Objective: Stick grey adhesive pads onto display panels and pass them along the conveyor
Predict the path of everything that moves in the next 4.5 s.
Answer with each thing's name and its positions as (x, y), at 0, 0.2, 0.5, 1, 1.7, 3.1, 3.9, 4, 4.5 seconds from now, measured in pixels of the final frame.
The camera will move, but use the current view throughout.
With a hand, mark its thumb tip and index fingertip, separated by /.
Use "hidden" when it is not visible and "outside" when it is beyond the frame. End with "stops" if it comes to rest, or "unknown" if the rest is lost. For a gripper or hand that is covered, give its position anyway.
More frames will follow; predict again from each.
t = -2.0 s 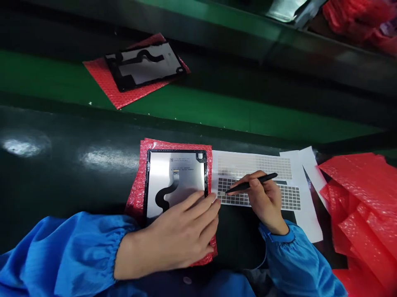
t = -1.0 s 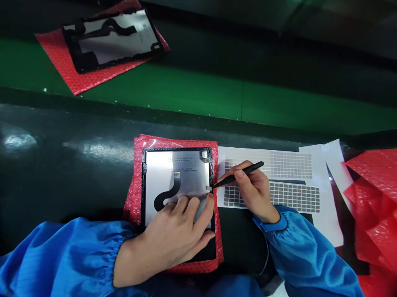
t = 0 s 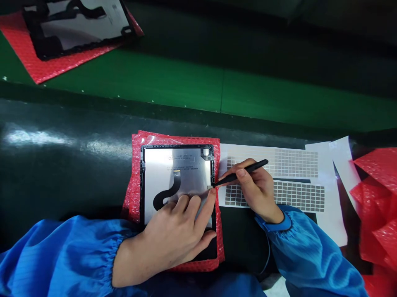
black tweezers: (241, 173) (241, 174) (253, 173) (275, 145) (266, 145) (182, 162) (166, 169) stops
left hand: (209, 225)/(212, 190) (209, 226)/(212, 191) (208, 225)/(211, 190) (236, 208)/(229, 172) (234, 201)/(232, 161) (173, 228)/(184, 191) (177, 226)/(180, 201) (177, 227)/(179, 199) (172, 222)/(177, 199)
right hand: (239, 168)/(233, 172) (238, 169)/(234, 172) (254, 167)/(247, 170) (263, 143)/(261, 141) (255, 144)/(252, 141) (170, 156)/(170, 159) (157, 169)/(157, 169) stops

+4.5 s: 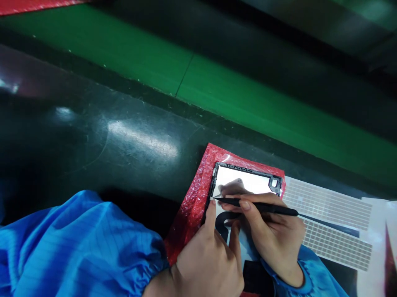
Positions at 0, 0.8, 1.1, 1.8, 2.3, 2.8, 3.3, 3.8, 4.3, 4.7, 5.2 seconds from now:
black tweezers: (257, 206) (358, 239) (359, 242) (376, 242) (342, 242) (339, 245) (335, 241) (334, 239) (333, 237) (350, 246) (326, 248)
display panel on red bubble wrap: (241, 227) (253, 249) (267, 264) (255, 141) (245, 39) stops
display panel on red bubble wrap: hidden hidden hidden (275, 265) (247, 252) (245, 255) (235, 236) stops
left hand: (234, 255)/(236, 227) (210, 203)/(201, 210) (229, 214)/(217, 210) unknown
right hand: (239, 199)/(240, 198) (348, 227)/(341, 227) (355, 233)/(343, 229) (384, 237)/(356, 232) (336, 239)/(326, 232) (333, 240)/(320, 231) (326, 234)/(316, 227) (326, 232)/(314, 226) (325, 231)/(312, 225) (348, 238)/(329, 232) (325, 242)/(311, 238)

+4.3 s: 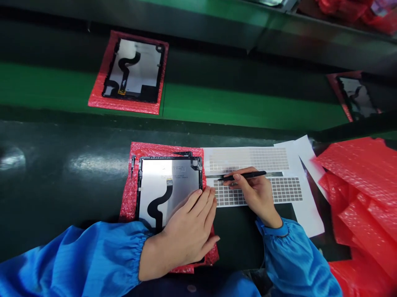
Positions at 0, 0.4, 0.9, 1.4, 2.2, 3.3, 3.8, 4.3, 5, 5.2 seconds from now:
black tweezers: (242, 177) (244, 176) (226, 184) (226, 184) (240, 178) (236, 148) (239, 146) (181, 176) (219, 165) (241, 174)
small grey adhesive pad: hidden hidden hidden hidden hidden hidden hidden hidden (188, 168) (208, 172)
left hand: (220, 236)/(216, 199) (222, 242)/(218, 201) (201, 232)/(202, 204) (201, 231)/(200, 199) (202, 229)/(199, 194) (221, 194)/(215, 159) (222, 195)/(214, 159) (174, 243)/(182, 209) (136, 206)/(141, 208) (127, 196)/(127, 202)
right hand: (234, 173)/(231, 174) (238, 170)/(235, 173) (222, 180)/(220, 183) (219, 181)/(218, 182) (237, 174)/(234, 173) (229, 148)/(227, 147) (234, 141)/(235, 145) (174, 169)/(178, 175) (211, 159)/(215, 163) (235, 165)/(236, 169)

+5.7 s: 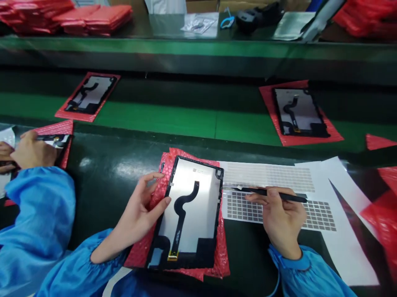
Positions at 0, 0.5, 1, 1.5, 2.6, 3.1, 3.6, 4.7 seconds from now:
black tweezers: (270, 194) (278, 192) (264, 189) (190, 175) (236, 191) (187, 179) (180, 174) (181, 175)
display panel on red bubble wrap: (188, 214) (208, 104) (91, 101) stops
small grey adhesive pad: (239, 188) (245, 186) (238, 186) hidden (200, 191) (160, 187) (158, 179) (159, 179)
left hand: (170, 195)/(162, 176) (196, 95)/(188, 75) (169, 159)/(165, 153) (160, 188)/(164, 170) (161, 200)/(152, 205) (163, 197)/(156, 196) (161, 192)/(163, 182) (159, 193)/(162, 182)
right hand: (269, 187)/(268, 190) (275, 184)/(271, 187) (264, 182)/(264, 183) (184, 171)/(187, 175) (226, 186)/(230, 188) (179, 175)/(184, 178) (173, 172)/(176, 175) (173, 175)/(174, 174)

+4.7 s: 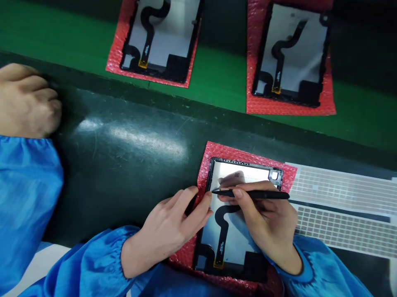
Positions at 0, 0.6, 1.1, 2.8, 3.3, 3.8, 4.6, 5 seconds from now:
black tweezers: (251, 194) (269, 203) outside outside outside outside (331, 204) (333, 198)
display panel on red bubble wrap: (238, 219) (233, 225) (254, 196) (255, 59) stops
display panel on red bubble wrap: (292, 54) (292, 54) (292, 54) (248, 46) (240, 57) (230, 223) (201, 195) (201, 195)
small grey adhesive pad: (210, 192) (216, 201) hidden hidden hidden hidden hidden hidden
left hand: (205, 208)/(211, 194) (205, 219)/(200, 230) (307, 218)/(287, 156) (226, 31)/(210, 38) (177, 63)/outside (211, 231)/(193, 192) (278, 231)/(282, 205) (279, 221)/(284, 202)
right hand: (233, 190)/(235, 188) (261, 196)/(256, 195) outside outside outside outside/(385, 216) (318, 198)/(314, 197) (326, 192)/(321, 194)

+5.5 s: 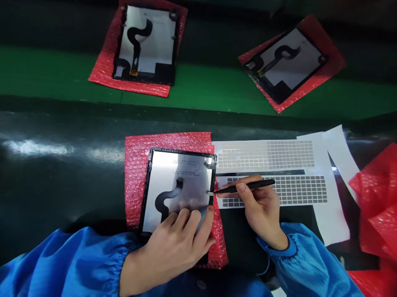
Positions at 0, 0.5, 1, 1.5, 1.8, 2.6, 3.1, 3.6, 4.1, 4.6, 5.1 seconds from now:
black tweezers: (245, 186) (264, 188) (279, 187) (320, 193) (349, 172) (343, 147) (356, 148) outside (319, 180) (315, 179) (325, 181)
small grey adhesive pad: hidden hidden hidden hidden hidden hidden (326, 153) (356, 171) (290, 187) (288, 184) (300, 185)
left hand: (208, 234)/(211, 208) (230, 230)/(230, 201) (245, 225)/(245, 196) (266, 231)/(265, 200) (309, 224)/(295, 197) (307, 182)/(307, 159) (322, 181)/(322, 159) (376, 222)/(357, 196) (287, 213)/(290, 196) (292, 210)/(293, 194) (244, 200)/(239, 208)
right hand: (237, 182)/(237, 186) (254, 186)/(254, 187) (268, 186)/(268, 186) (314, 188)/(310, 190) (333, 169)/(331, 167) (331, 148)/(331, 147) (344, 148)/(343, 148) outside/(392, 161) (308, 177)/(306, 180) (306, 177)/(305, 179) (316, 179)/(314, 180)

